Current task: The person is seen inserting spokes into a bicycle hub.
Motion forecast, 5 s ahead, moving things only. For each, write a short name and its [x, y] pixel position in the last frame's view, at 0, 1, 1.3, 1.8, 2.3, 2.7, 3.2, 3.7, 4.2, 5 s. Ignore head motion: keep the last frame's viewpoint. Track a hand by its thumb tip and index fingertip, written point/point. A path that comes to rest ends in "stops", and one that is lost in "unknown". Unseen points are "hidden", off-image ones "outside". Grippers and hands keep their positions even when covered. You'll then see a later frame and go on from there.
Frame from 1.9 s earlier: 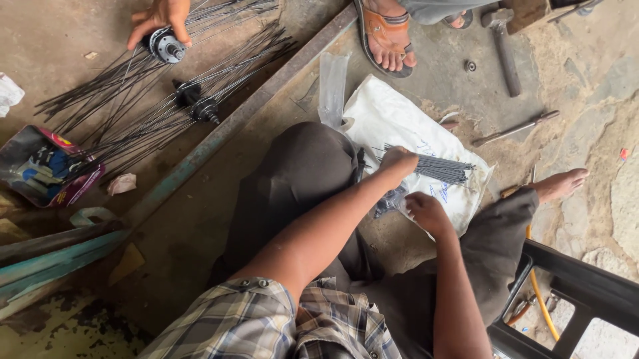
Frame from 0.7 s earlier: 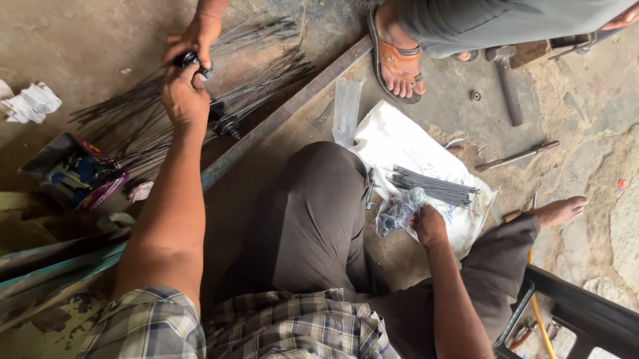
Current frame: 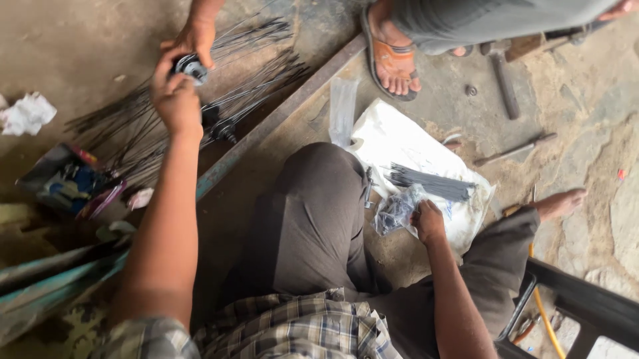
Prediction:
black bicycle hub: [397, 211] [397, 205] [388, 208] [434, 195] [442, 213] [450, 240] [435, 229] [433, 203] [451, 194] [461, 250]
small clear plastic wrapper: [399, 208] [409, 206] [390, 207] [442, 193] [448, 210] [521, 261] outside hidden hidden hidden
left hand: [184, 76]/[175, 63] [410, 194]/[409, 185] [404, 161]/[404, 157] [429, 172]/[422, 189] [440, 179]/[449, 205] [469, 202]/[465, 236] [470, 199]/[471, 221] [447, 169]/[454, 177] [460, 173]/[464, 162] [477, 258]/[513, 248]
right hand: [421, 198]/[417, 203] [456, 220]/[461, 212] [402, 192]/[419, 194] [470, 202]/[474, 186] [489, 216]/[485, 212] [613, 283]/[585, 267] outside [469, 291]/[480, 280] [455, 228]/[453, 227] [440, 256]/[443, 251]

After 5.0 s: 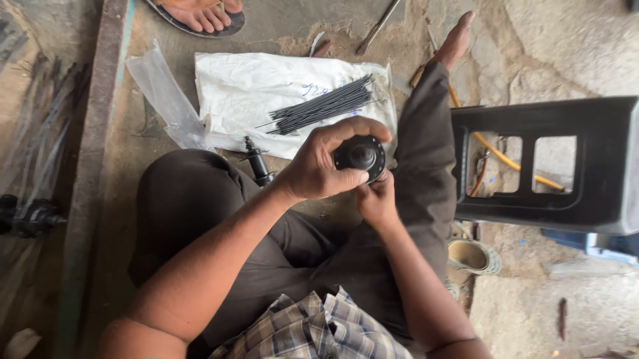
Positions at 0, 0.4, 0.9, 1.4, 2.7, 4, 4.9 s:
black bicycle hub: [360, 159] [355, 164] [349, 162] [347, 137] [281, 98] [303, 91] [315, 97]
small bunch of black spokes: hidden hidden hidden hidden [334, 105] [371, 97] [475, 113]
left hand: [357, 175]/[381, 140] [352, 174]/[377, 127] [350, 174]/[374, 123] [342, 145]/[351, 84] [296, 94]/[279, 72] [322, 107]/[309, 54] [326, 106]/[325, 59]
right hand: [352, 174]/[351, 168] [356, 175]/[347, 176] [352, 167]/[341, 183] [367, 153]/[350, 163] [331, 102]/[332, 107] [394, 79]/[394, 77] [493, 110]/[504, 105]

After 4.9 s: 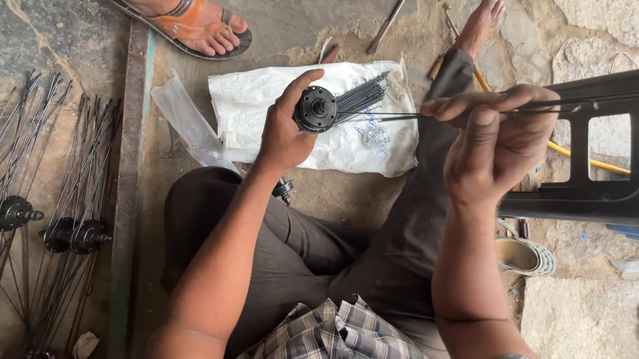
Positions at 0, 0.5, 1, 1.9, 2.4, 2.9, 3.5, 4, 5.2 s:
black bicycle hub: [316, 110] [317, 110] [320, 113] [317, 110] [314, 105] [325, 114] [322, 113] [326, 125] [327, 126]
small bunch of black spokes: [469, 113] [462, 114] [470, 121] [456, 116] [431, 113] [413, 117] [409, 118] [446, 104] [413, 120]
left hand: [326, 117]/[319, 72] [326, 116]/[321, 72] [330, 119]/[324, 74] [323, 118]/[321, 73] [308, 127]/[312, 65] [311, 131]/[327, 77] [320, 130]/[328, 76] [329, 139]/[336, 82] [335, 139]/[336, 85]
right hand: [487, 109]/[500, 102] [464, 108]/[478, 106] [463, 113]/[480, 107] [445, 110]/[460, 106] [401, 117]/[413, 116] [379, 118]/[384, 113] [395, 123]/[388, 105] [416, 103]/[417, 101] [397, 123]/[406, 85]

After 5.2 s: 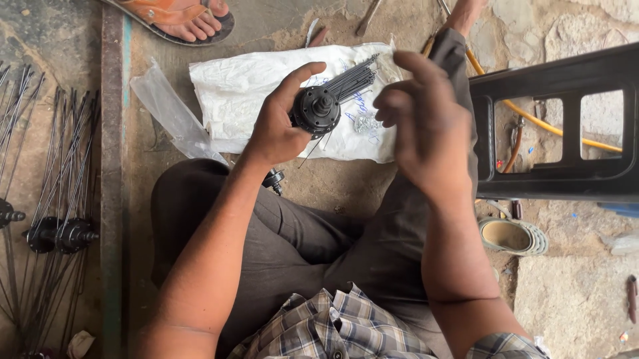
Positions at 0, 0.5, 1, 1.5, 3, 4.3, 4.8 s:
black bicycle hub: [316, 111] [315, 106] [314, 110] [312, 116] [333, 66] [339, 105] [341, 104]
small bunch of black spokes: [404, 100] [404, 84] [349, 38] [318, 142] hidden hidden hidden
small bunch of black spokes: hidden hidden hidden hidden [355, 94] [546, 103] [524, 106]
left hand: [325, 123]/[323, 66] [329, 118]/[327, 79] [307, 123]/[320, 82] [308, 129]/[321, 89] [350, 43]/[348, 33] [357, 83]/[356, 76] [361, 86]/[361, 83]
right hand: [388, 103]/[395, 61] [368, 94]/[368, 81] [322, 148]/[345, 75] [336, 111]/[337, 86] [359, 92]/[360, 104] [600, 105]/[591, 82] [603, 103]/[586, 84]

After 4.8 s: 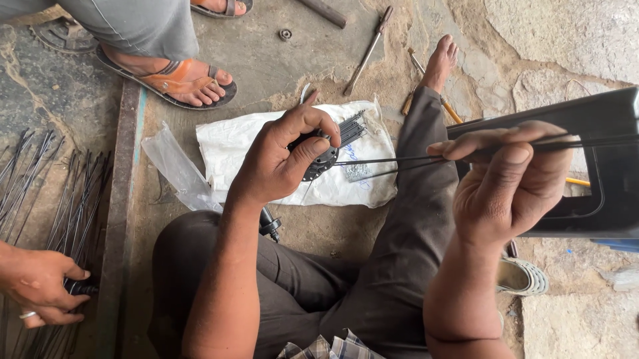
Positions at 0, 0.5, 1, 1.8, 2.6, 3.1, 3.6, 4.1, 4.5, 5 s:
black bicycle hub: [316, 158] [324, 165] [327, 165] [329, 168] [344, 174] [339, 171] [329, 175] [331, 165] [323, 163] [322, 145]
small bunch of black spokes: [469, 155] [472, 164] [481, 168] [481, 160] [444, 150] [378, 148] [403, 149] [364, 188] [361, 190] [528, 152]
left hand: [331, 142]/[332, 139] [343, 154]/[343, 149] [343, 157]/[342, 147] [344, 161]/[343, 148] [361, 165]/[358, 145] [353, 161]/[352, 141] [339, 161]/[336, 146] [338, 155]/[335, 122] [329, 145]/[322, 138] [327, 135]/[324, 92]
right hand: [530, 151]/[515, 136] [532, 150]/[517, 141] [523, 167]/[520, 148] [518, 147]/[521, 140] [425, 153]/[426, 147] [371, 167]/[384, 159] [405, 151]/[404, 140] [351, 134]/[344, 153] [339, 160]/[341, 170] [535, 135]/[527, 133]

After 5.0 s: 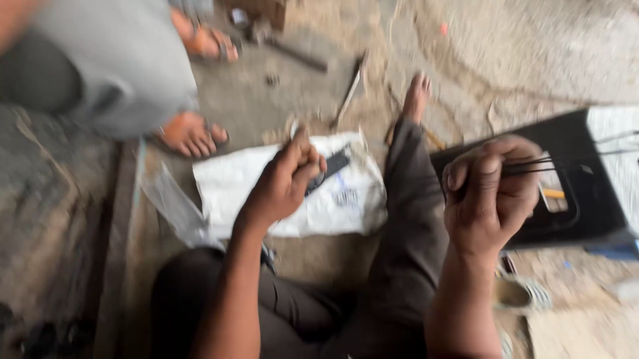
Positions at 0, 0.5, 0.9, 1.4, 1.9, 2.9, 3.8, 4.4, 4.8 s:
black bicycle hub: [312, 176] [320, 182] [325, 185] [329, 194] [320, 191] [330, 189] [326, 185] [324, 187] [326, 190]
small bunch of black spokes: [489, 172] [419, 169] [425, 164] [363, 184] [470, 187] [404, 184] [384, 186] [477, 207] [463, 196]
left hand: [315, 167]/[310, 129] [328, 169]/[322, 162] [337, 174]/[331, 166] [343, 184]/[338, 167] [332, 178]/[326, 165] [339, 186]/[338, 170] [336, 171]/[331, 158] [335, 172]/[330, 162] [336, 177]/[331, 167]
right hand: [492, 157]/[486, 155] [433, 147]/[437, 145] [421, 148]/[425, 141] [349, 187]/[353, 135] [497, 166]/[510, 147] [397, 180]/[398, 167] [378, 182]/[372, 148] [593, 191]/[562, 188] [551, 168]/[538, 167]

